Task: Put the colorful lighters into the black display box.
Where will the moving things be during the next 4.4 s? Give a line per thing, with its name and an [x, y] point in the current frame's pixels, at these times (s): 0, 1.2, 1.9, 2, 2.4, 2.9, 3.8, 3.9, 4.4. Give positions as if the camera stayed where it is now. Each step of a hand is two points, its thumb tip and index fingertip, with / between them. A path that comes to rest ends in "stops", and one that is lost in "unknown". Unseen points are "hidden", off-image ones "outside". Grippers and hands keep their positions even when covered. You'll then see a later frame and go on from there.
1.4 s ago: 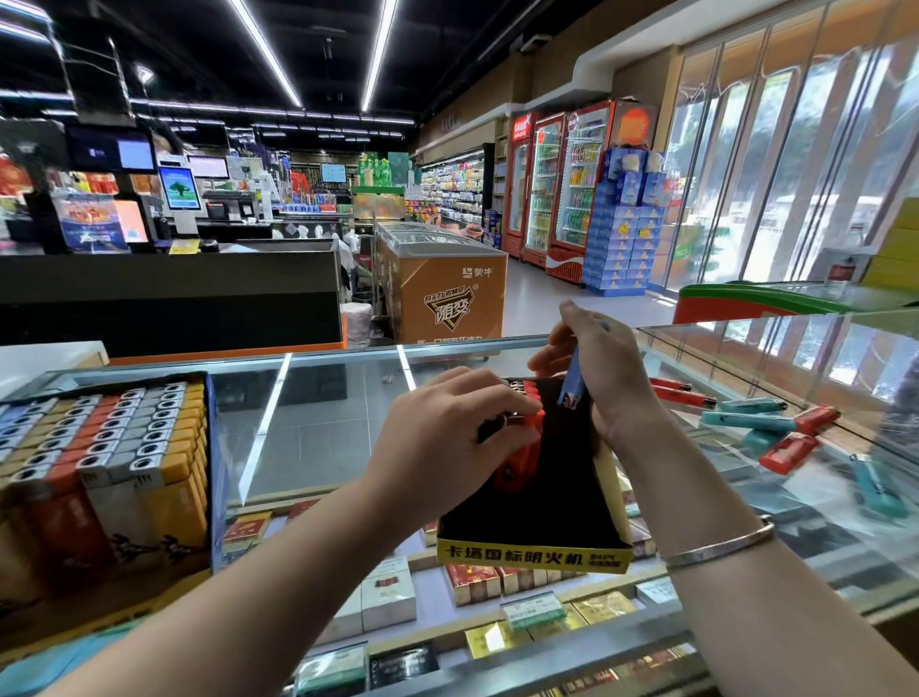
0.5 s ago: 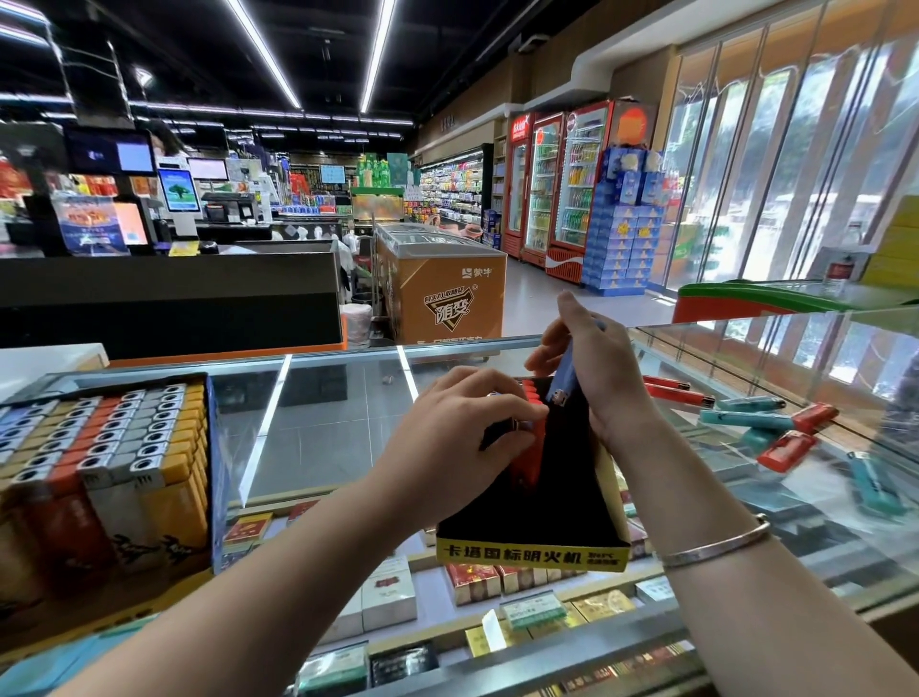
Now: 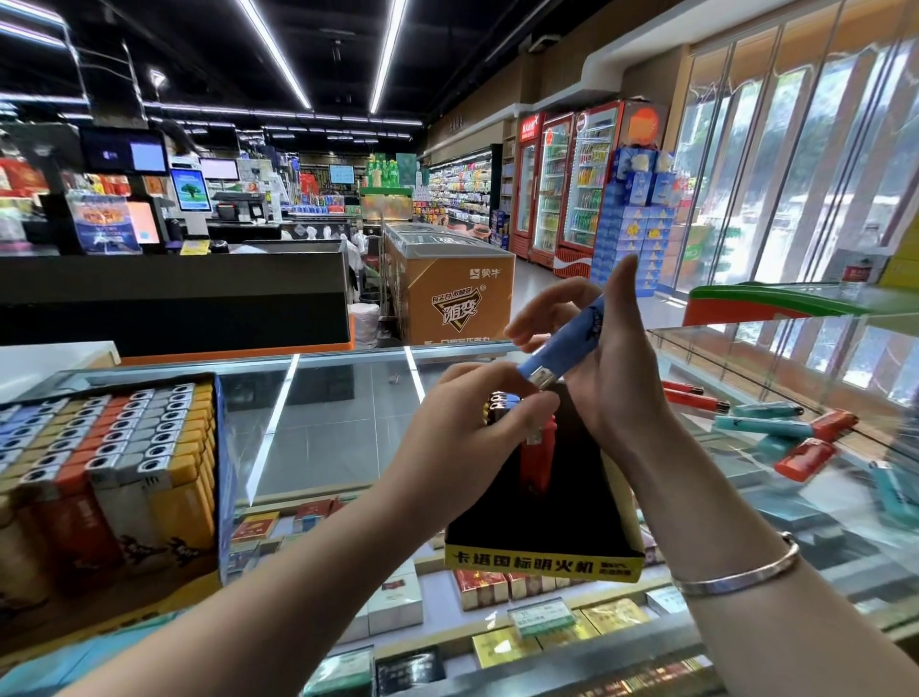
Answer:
black and yellow display box: [544, 496] [544, 489] [542, 490] [543, 490] [541, 487] [553, 479] stops
blue lighter: [564, 346] [506, 390] [503, 448] [503, 451] [516, 435] stops
red lighter: [681, 388] [681, 388] [681, 388] [681, 388] [681, 388] hidden hidden hidden [632, 383]
left hand: [556, 395]/[554, 396] [533, 389]/[520, 368] [516, 425]/[517, 406] [515, 428]/[513, 410] [519, 430]/[509, 375] [533, 454]/[486, 356] stops
right hand: [611, 252]/[524, 312] [522, 364]/[523, 384] [522, 361]/[523, 385] [522, 360]/[524, 386] [525, 360]/[524, 383] [615, 329]/[605, 331] [664, 388]/[633, 378] [672, 389]/[636, 374] [656, 391]/[639, 385]

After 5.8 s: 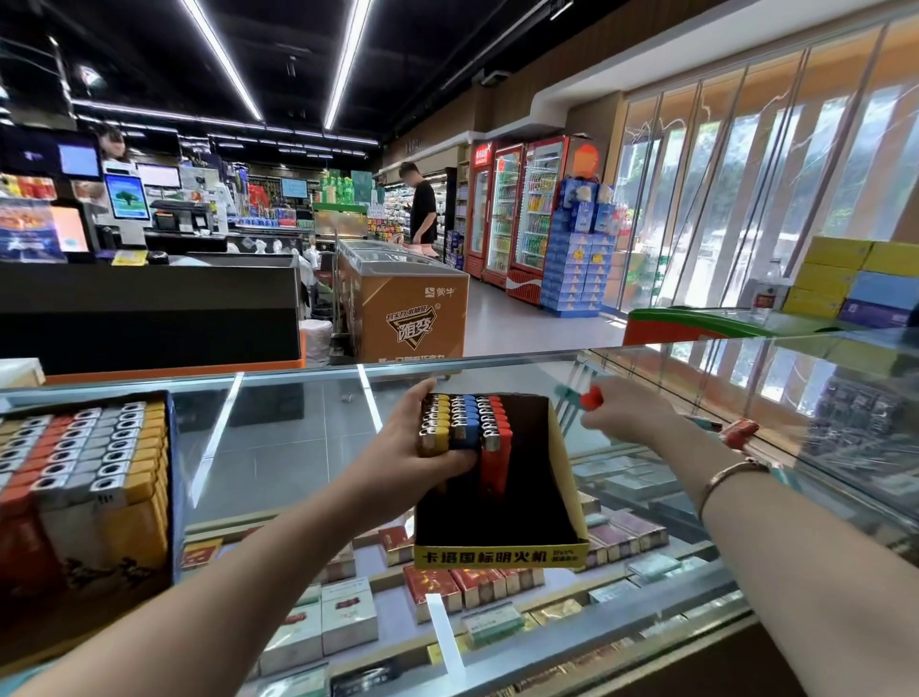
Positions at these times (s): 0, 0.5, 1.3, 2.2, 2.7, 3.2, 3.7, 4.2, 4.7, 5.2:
red lighter: [592, 398] [519, 330] [547, 330] [554, 379] [555, 378] [556, 376] [557, 376] [555, 377] [552, 369] [535, 330]
red lighter: [591, 404] [507, 376] [536, 378] [583, 344] [591, 344] [592, 345] [590, 344] [589, 343] [596, 340] [557, 372]
teal lighter: [570, 395] [487, 314] [411, 359] [534, 411] [529, 416] [527, 417] [527, 422] [524, 419] stops
left hand: [475, 462]/[451, 381] [483, 430]/[450, 366] [423, 386]/[428, 327] [530, 384]/[532, 364] [509, 389]/[524, 383] [512, 394]/[523, 386] [509, 382]/[527, 387] [510, 387]/[520, 388] [516, 397]/[523, 386] [502, 349]/[499, 338]
right hand: [585, 418]/[589, 411] [488, 348]/[486, 331] [519, 346]/[514, 323] [529, 361]/[533, 353] [533, 356]/[536, 350] [535, 355]/[538, 349] [536, 354]/[542, 350] [535, 352]/[540, 346] [542, 332]/[542, 344] [524, 311]/[517, 327]

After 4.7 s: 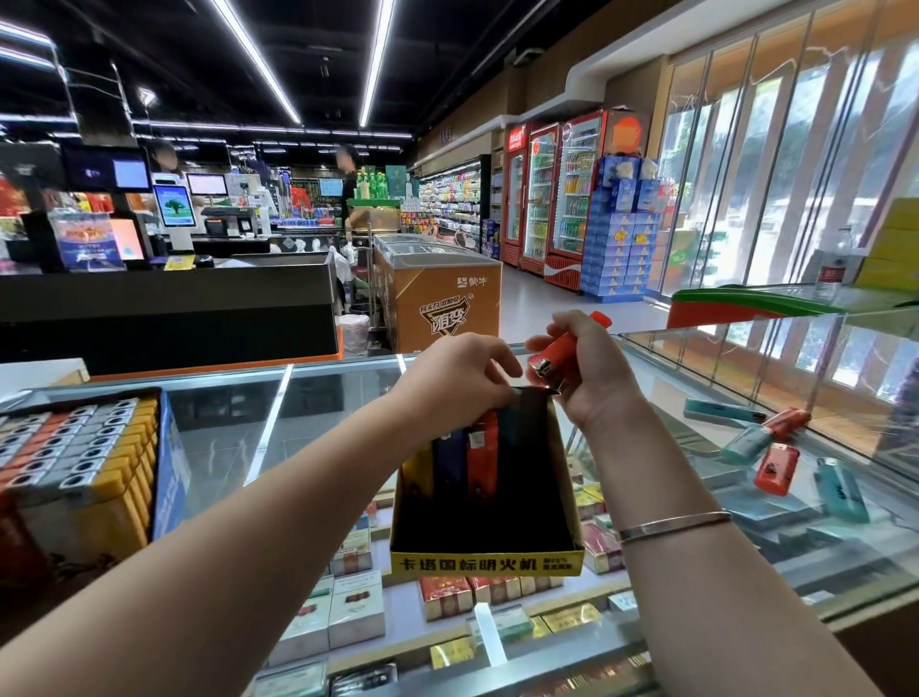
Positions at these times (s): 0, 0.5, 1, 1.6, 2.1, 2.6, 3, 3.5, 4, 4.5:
red lighter: [554, 356] [518, 312] [439, 397] [477, 470] [478, 473] [474, 472] [474, 472] hidden hidden hidden
red lighter: [597, 322] [534, 360] [552, 357] [535, 372] [529, 367] [481, 344] [475, 345] [477, 471] [483, 486] [484, 485]
left hand: [517, 387]/[524, 376] [492, 336]/[489, 323] [432, 364]/[442, 334] [493, 435]/[510, 410] [500, 456]/[508, 441] [472, 381]/[466, 359] [423, 352]/[429, 333] [491, 433]/[510, 420] [503, 450]/[506, 441] [483, 478]/[462, 365]
right hand: [548, 316]/[547, 329] [508, 292]/[508, 311] [544, 280]/[528, 319] [525, 296]/[507, 341] [537, 289]/[511, 339] [491, 285]/[480, 316] [518, 280]/[500, 330] [473, 361]/[489, 384] [469, 368]/[492, 390] [469, 368]/[489, 387]

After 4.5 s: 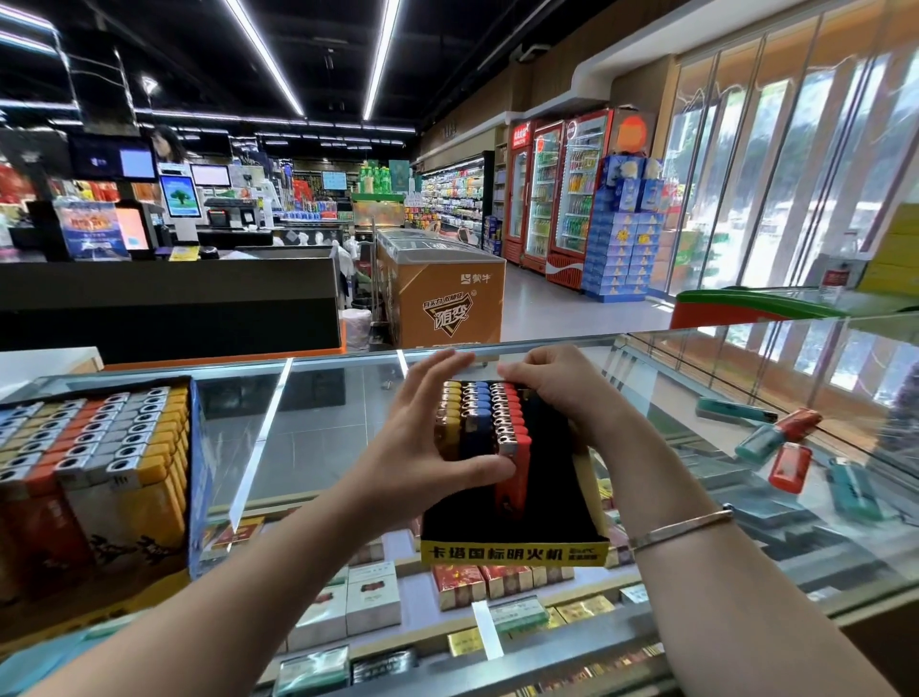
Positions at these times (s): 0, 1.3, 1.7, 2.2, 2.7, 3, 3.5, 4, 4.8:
teal lighter: [761, 444] [761, 444] [761, 444] [761, 444] [721, 428] [648, 415] [501, 277] [440, 341] [536, 389]
red lighter: [790, 467] [790, 467] [777, 477] [730, 450] [688, 427] [662, 412] [537, 295] [483, 321] [549, 346]
teal lighter: [852, 490] hidden hidden hidden hidden hidden [540, 276] [489, 314] [572, 346]
left hand: [513, 471]/[492, 360] [497, 476]/[473, 383] [497, 475]/[474, 382] [499, 477]/[472, 379] [498, 487]/[480, 388] [493, 488]/[480, 384] [503, 449]/[448, 330] [448, 348]/[450, 320] [542, 364]/[549, 345]
right hand: [491, 364]/[510, 382] [813, 467]/[832, 469] [789, 453]/[785, 458] [773, 448]/[791, 449] [709, 429]/[748, 441] [669, 453]/[682, 450] [496, 325]/[504, 315] [461, 352]/[467, 354] [523, 379]/[529, 374]

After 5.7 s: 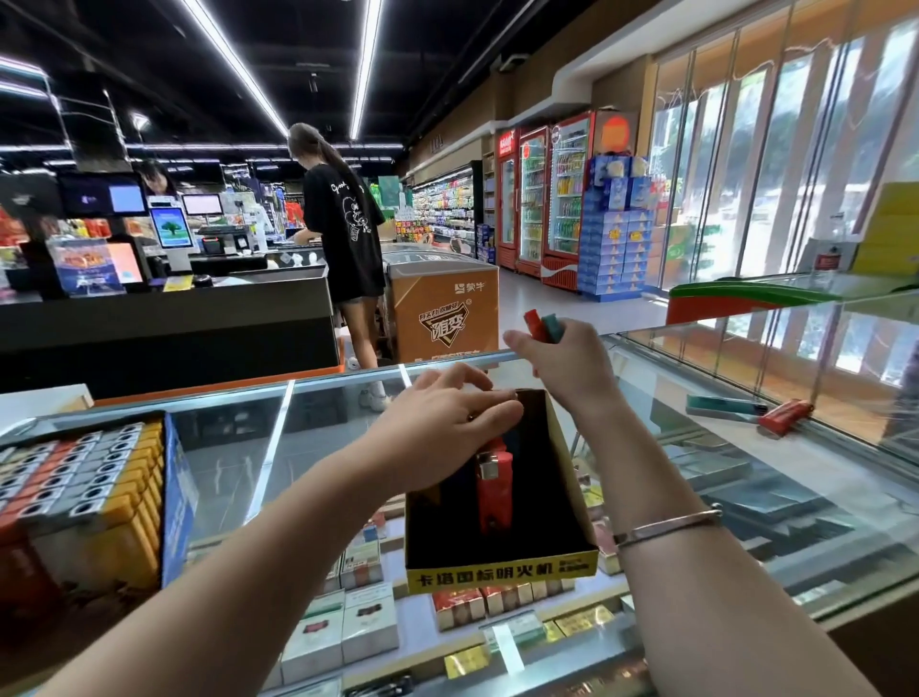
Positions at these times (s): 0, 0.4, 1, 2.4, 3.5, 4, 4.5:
red lighter: [537, 326] [493, 354] [465, 400] [485, 510] [494, 508] stops
teal lighter: [554, 328] [519, 319] [535, 321] [532, 357] [442, 370] [513, 414] [514, 418]
left hand: [523, 405]/[522, 400] [457, 362]/[452, 328] [456, 362]/[466, 340] [527, 473]/[513, 459] [456, 374]/[453, 317] [504, 387]/[534, 358] [503, 377]/[546, 377]
right hand: [499, 328]/[525, 352] [469, 315]/[481, 356] [500, 300]/[504, 346] [518, 291]/[503, 340] [488, 393]/[483, 411] [492, 409]/[491, 414] [501, 407]/[496, 415]

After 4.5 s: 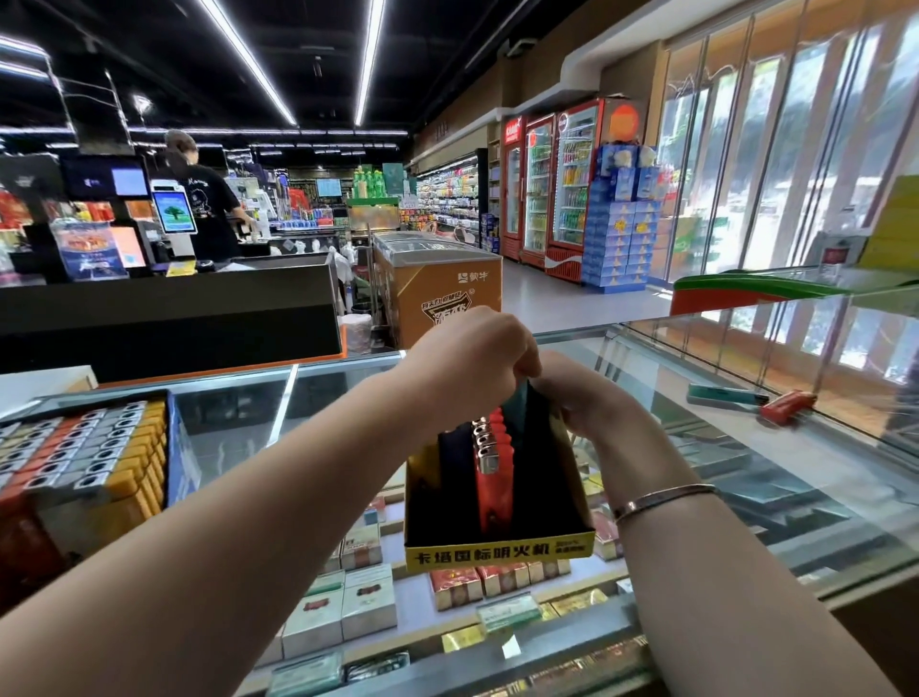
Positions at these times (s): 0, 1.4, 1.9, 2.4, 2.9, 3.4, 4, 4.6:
teal lighter: [727, 397] [727, 397] [727, 397] [727, 397] [633, 373] [427, 291] [407, 323] [508, 372]
red lighter: [787, 408] hidden hidden [718, 369] [660, 389] [513, 316] [498, 330] [565, 335]
left hand: [505, 362]/[548, 363] [477, 416]/[444, 351] [480, 425]/[452, 356] [482, 431]/[460, 359] [480, 430]/[462, 359] [479, 381]/[458, 343] [497, 392]/[495, 340] [491, 355]/[508, 321]
right hand: [502, 393]/[497, 400] [724, 394]/[749, 383] [763, 414]/[773, 403] [732, 389]/[738, 375] [668, 378]/[662, 377] [499, 280]/[482, 290] [479, 304]/[476, 281] [521, 351]/[518, 354]

